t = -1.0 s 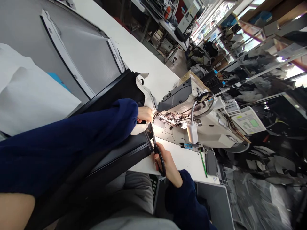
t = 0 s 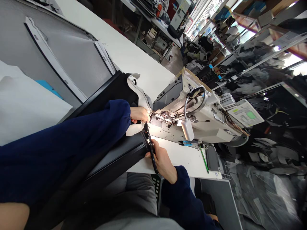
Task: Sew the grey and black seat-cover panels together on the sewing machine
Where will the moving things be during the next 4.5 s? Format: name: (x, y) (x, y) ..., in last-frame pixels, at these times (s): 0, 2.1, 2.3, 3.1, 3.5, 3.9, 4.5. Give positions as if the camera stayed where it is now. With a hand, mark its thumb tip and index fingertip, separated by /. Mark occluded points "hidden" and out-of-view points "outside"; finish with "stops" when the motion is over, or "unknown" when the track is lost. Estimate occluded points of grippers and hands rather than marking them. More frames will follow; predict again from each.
black scissors: (152, 149) (211, 159) stops
black seat-cover panel: (91, 148) (94, 142) (99, 141) (97, 140) (101, 139) (93, 139) (97, 140)
light grey fabric strip: (143, 102) (146, 108) (148, 108) (146, 107) (146, 107) (143, 107) (146, 110)
left hand: (143, 121)/(147, 123) (146, 124)/(142, 124) (144, 123)/(143, 123) (140, 120)/(142, 123) (149, 121)/(147, 121) (143, 121)/(142, 124) (141, 125)/(141, 126)
right hand: (148, 151)/(147, 143) (148, 141)/(143, 135) (149, 141)/(143, 136) (144, 131)/(146, 133) (147, 130)/(148, 134) (171, 130)/(170, 123) (150, 141)/(143, 138)

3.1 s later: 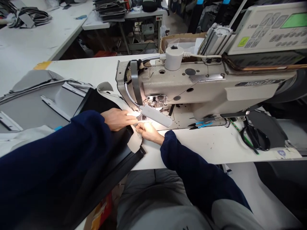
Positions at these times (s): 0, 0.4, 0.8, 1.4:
left hand: (128, 122)/(133, 124) (138, 119)/(138, 120) (135, 122)/(138, 124) (133, 126)/(135, 126)
right hand: (137, 130)/(139, 132) (141, 128)/(143, 132) (164, 119)/(160, 111) (144, 138)/(138, 137)

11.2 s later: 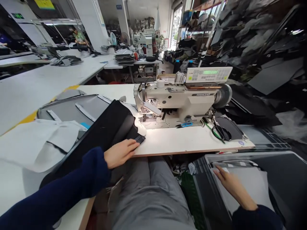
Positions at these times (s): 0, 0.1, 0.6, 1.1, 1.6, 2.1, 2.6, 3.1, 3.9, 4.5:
left hand: (134, 152)/(140, 146) (135, 143)/(139, 137) (136, 132)/(141, 130) (138, 125)/(139, 126) (137, 127)/(137, 129) (133, 126)/(135, 128) (133, 126)/(134, 128) (135, 126)/(134, 128) stops
right hand: (215, 168)/(215, 167) (200, 157)/(196, 152) (145, 134)/(140, 129) (148, 127)/(145, 125) (142, 137)/(138, 134) (144, 128)/(139, 126) (140, 129)/(139, 130) (140, 128)/(139, 130) (140, 129)/(137, 129) (141, 130)/(140, 132)

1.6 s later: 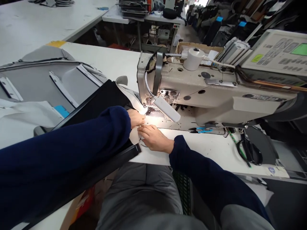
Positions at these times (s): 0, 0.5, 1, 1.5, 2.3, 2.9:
left hand: (138, 123)/(138, 125) (132, 121)/(135, 124) (133, 121)/(134, 123) (135, 122)/(134, 124) stops
right hand: (143, 140)/(138, 135) (147, 128)/(141, 124) (142, 127)/(141, 128) (142, 126)/(140, 127) (141, 127)/(138, 125) (143, 128)/(142, 129)

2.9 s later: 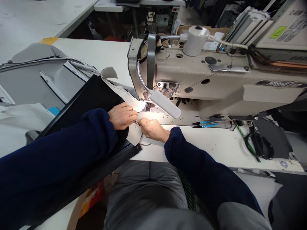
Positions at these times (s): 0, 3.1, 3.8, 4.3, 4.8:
black seat-cover panel: (84, 142) (100, 126) (101, 127) (102, 128) (95, 133)
light grey fabric strip: (135, 105) (140, 108) (143, 107) (145, 107) (144, 110)

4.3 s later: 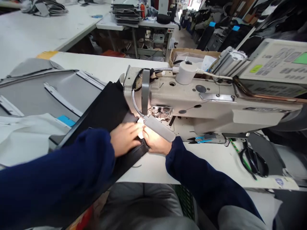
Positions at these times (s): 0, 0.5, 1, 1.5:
black seat-cover panel: (94, 147) (84, 154) (88, 155) (92, 147)
left hand: (141, 142)/(144, 131) (120, 156)/(131, 142) (134, 135)/(140, 130) (136, 132)/(138, 129)
right hand: (145, 143)/(140, 133) (143, 142)/(141, 135) (144, 136)/(142, 134) (144, 135)/(142, 129)

